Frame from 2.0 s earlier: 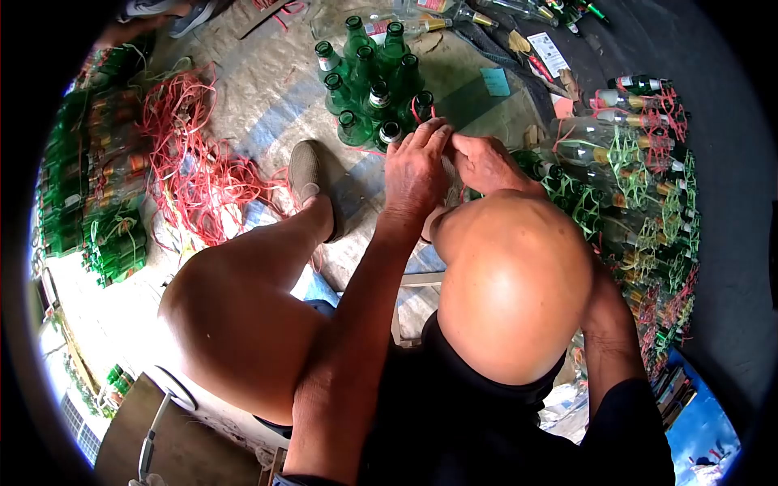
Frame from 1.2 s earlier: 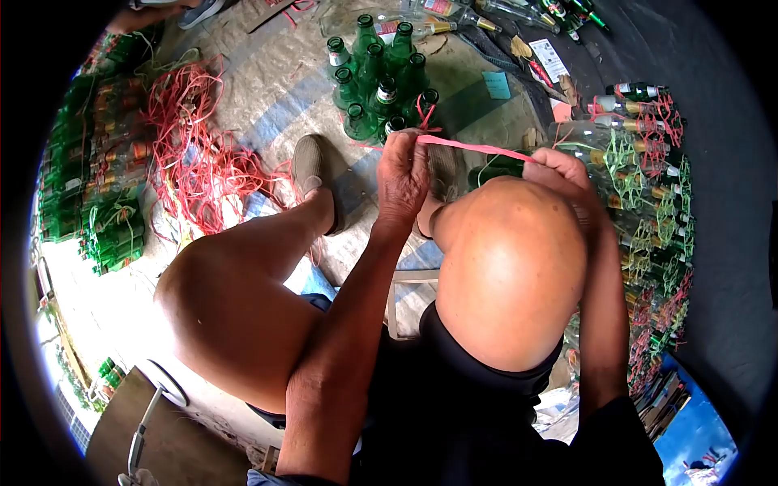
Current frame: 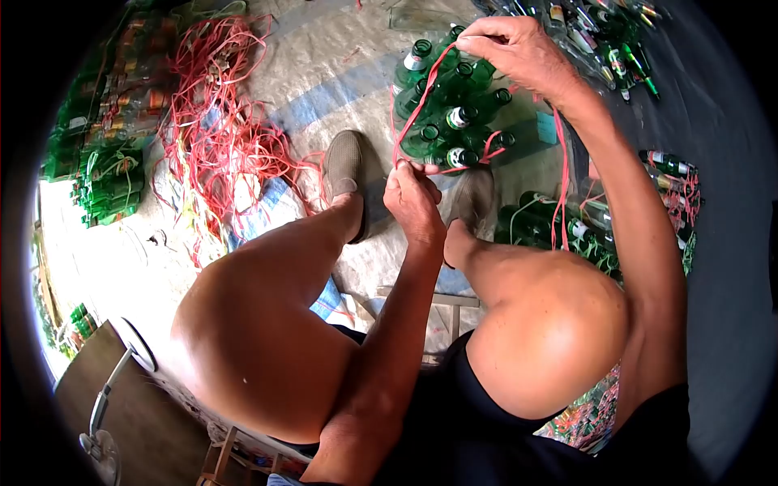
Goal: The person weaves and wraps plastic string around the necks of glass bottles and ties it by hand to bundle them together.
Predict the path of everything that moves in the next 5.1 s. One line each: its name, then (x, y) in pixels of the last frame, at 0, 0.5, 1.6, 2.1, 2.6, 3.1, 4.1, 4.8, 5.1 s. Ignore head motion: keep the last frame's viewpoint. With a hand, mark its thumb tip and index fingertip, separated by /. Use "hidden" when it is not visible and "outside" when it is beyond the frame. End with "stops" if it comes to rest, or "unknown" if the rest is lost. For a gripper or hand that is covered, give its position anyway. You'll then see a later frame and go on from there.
red plastic string: (435, 67) (405, 42) (407, 65) (407, 84) (408, 90) (410, 104) (406, 104) (512, 86) (513, 90)
left hand: (404, 161)/(420, 168) (396, 135)/(421, 151) (404, 121)/(412, 144) (410, 119)/(409, 139) (410, 123)/(412, 132) (404, 129)/(414, 145) (500, 154)/(486, 129) (486, 153)/(483, 130) (484, 153)/(482, 130)
right hand: (462, 42)/(463, 43) (418, 16)/(424, 17) (471, 35)/(476, 45) (503, 65)/(495, 61) (503, 71)/(496, 70) (500, 75)/(495, 73) (507, 86)/(504, 88) (515, 96)/(513, 100) (512, 102)/(512, 105)

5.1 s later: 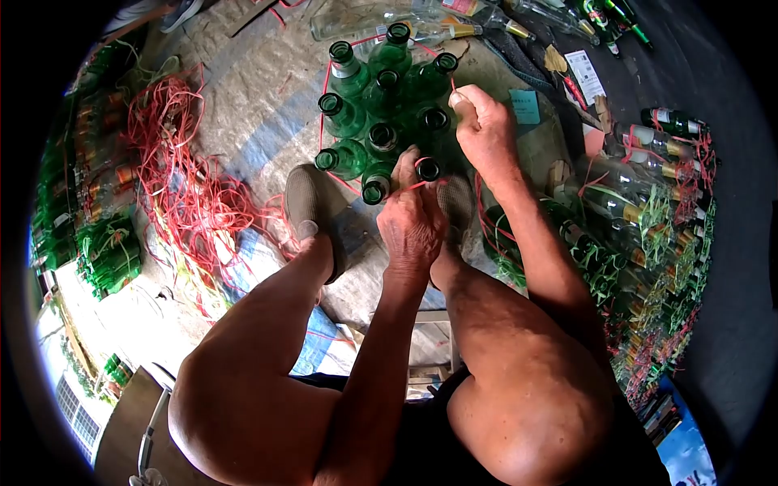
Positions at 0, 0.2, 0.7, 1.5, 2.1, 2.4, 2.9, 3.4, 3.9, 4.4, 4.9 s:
red plastic string: (452, 83) (451, 82) (451, 103) (447, 128) (438, 156) (415, 188) (373, 203) (372, 206) (381, 199) (392, 191) (354, 194)
left hand: (426, 178)/(417, 150) (426, 179)/(415, 152) (428, 182)/(412, 155) (427, 184)/(410, 158) (430, 187)/(413, 164) (430, 189)/(413, 165) (434, 191)/(415, 168) (441, 192)/(426, 180) (433, 187)/(426, 184) (431, 184)/(422, 178) (422, 205)/(413, 199)
right hand: (454, 99)/(455, 102) (454, 100)/(455, 101) (458, 145)/(457, 130) (453, 178)/(450, 156) (444, 209)/(445, 204) (436, 223)/(436, 219) (411, 200)/(409, 195) (409, 193)/(410, 187) (415, 175)/(410, 166) (407, 161)/(419, 163) (409, 164)/(418, 165)

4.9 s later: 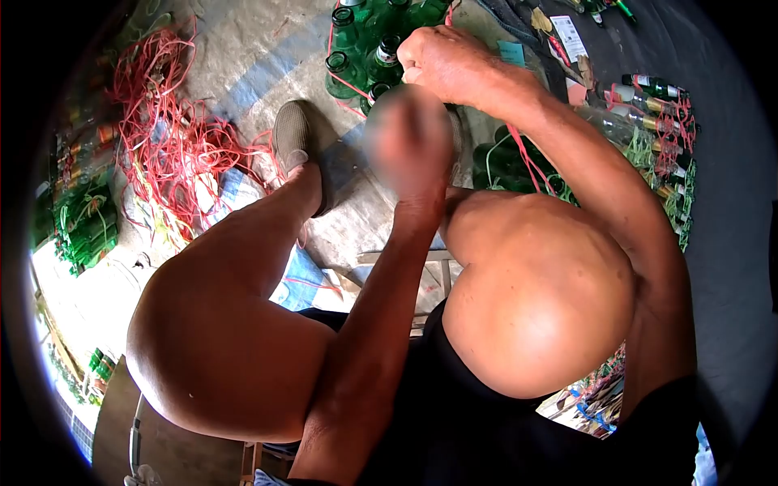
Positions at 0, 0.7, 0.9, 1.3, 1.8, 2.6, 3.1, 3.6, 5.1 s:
red plastic string: (362, 94) (358, 92) (359, 94) (365, 96) (464, 125) (429, 102) (426, 102) stops
left hand: (431, 102)/(420, 101) (408, 103)/(432, 96) (425, 95)/(438, 96) (441, 103)/(445, 105) (451, 103)/(428, 114) (436, 105)/(418, 106) (418, 116)/(423, 122) (416, 132)/(419, 144) (428, 105)/(414, 76)
right hand: (418, 69)/(427, 69) (431, 114)/(436, 122) (433, 125)/(434, 130) (450, 152)/(444, 156) (533, 258)/(539, 251) (506, 279)/(511, 259) (426, 125)/(428, 127) (424, 116)/(426, 125) (440, 130)/(442, 126)

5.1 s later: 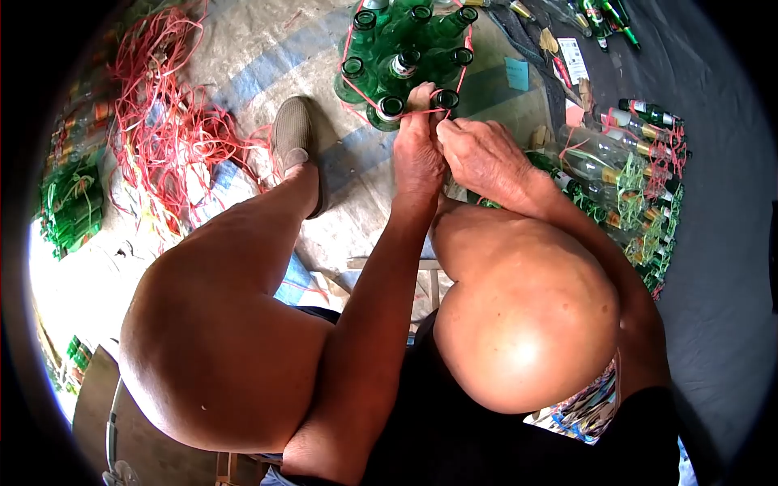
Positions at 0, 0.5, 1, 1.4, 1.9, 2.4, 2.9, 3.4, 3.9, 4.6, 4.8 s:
red plastic string: (435, 111) (414, 110) (416, 109) (428, 107) (433, 105) (440, 106) (451, 114) (429, 114) (404, 112) (416, 97) (417, 87)
left hand: (440, 117)/(430, 87) (444, 119)/(433, 94) (444, 109)/(432, 103) (451, 106)/(431, 88) (447, 104)/(431, 83) (444, 104)/(431, 83) (450, 124)/(449, 125) (421, 121)/(416, 127) (406, 115)/(400, 119) (408, 113)/(413, 123) (412, 112)/(423, 125)
right hand: (451, 144)/(453, 140) (444, 133)/(442, 129) (435, 98)/(430, 91) (429, 79)/(448, 73) (445, 70)/(468, 71) (463, 121)/(472, 128) (449, 168)/(441, 165) (459, 147)/(454, 138) (430, 103)/(425, 103) (422, 82)/(419, 75) (432, 70)/(433, 61)

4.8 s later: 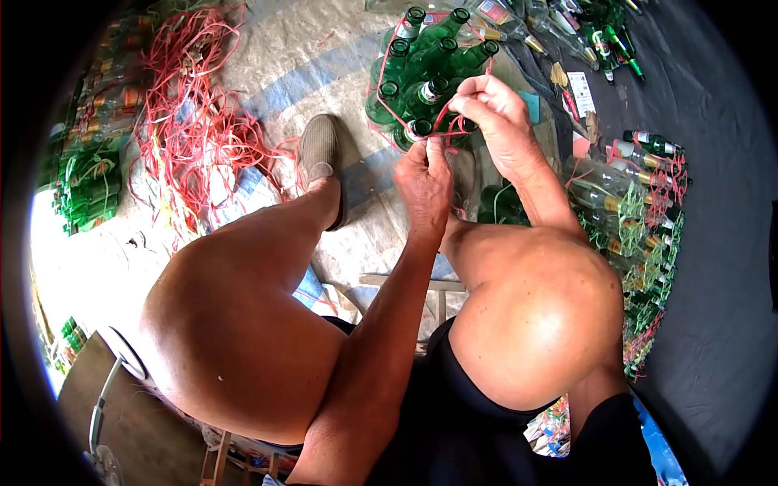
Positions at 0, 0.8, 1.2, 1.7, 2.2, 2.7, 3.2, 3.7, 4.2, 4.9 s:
red plastic string: (442, 115) (443, 111) (443, 97) (428, 98) (441, 107) (439, 103) (450, 114) (445, 116) (438, 119) (403, 120)
left hand: (436, 138)/(444, 149) (441, 140)/(451, 150) (441, 138)/(455, 147) (437, 142)/(447, 150) (432, 151)/(437, 154) (419, 155)/(415, 163) (432, 109)/(426, 110) (410, 118)/(405, 116) (396, 133)/(390, 129) (401, 116)/(391, 116)
right hand: (457, 101)/(458, 92) (467, 99)/(445, 73) (448, 93)/(428, 71) (438, 92)/(422, 74) (455, 132)/(430, 72) (450, 125)/(429, 81) (445, 123)/(433, 85) (447, 124)/(431, 82) (439, 125)/(428, 81) (434, 109)/(404, 114)

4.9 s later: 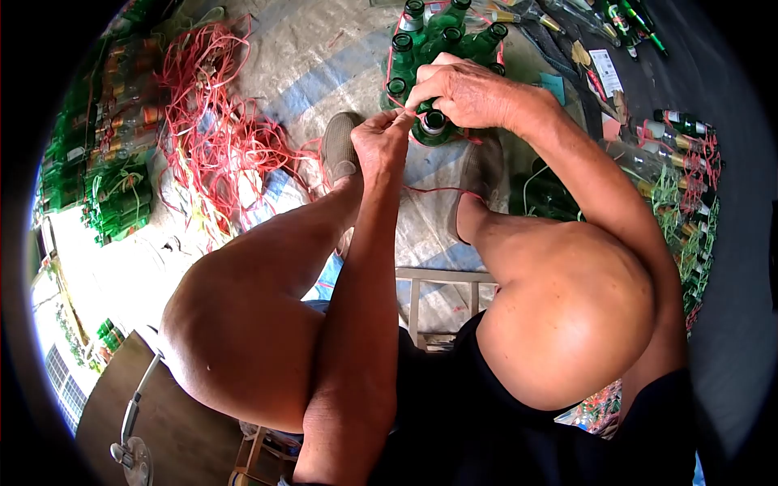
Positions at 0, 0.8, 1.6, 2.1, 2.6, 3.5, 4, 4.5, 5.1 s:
red plastic string: (416, 114) (427, 110) (439, 98) (440, 93) (433, 91) (431, 98) (432, 91) stops
left hand: (414, 110)/(406, 110) (412, 106)/(407, 117) (418, 107)/(425, 107) (418, 109)/(427, 114) (418, 107)/(424, 111) (387, 107)/(381, 108) (403, 67)/(397, 61) (391, 72)/(386, 71) (385, 77)/(387, 78)
right hand: (445, 101)/(415, 108) (447, 96)/(444, 93) (469, 75)/(469, 65) (462, 58)/(468, 57) (454, 52)/(452, 51) (468, 112)/(474, 115) (465, 112)/(477, 113) (470, 112)/(473, 114) (473, 121)/(472, 102)

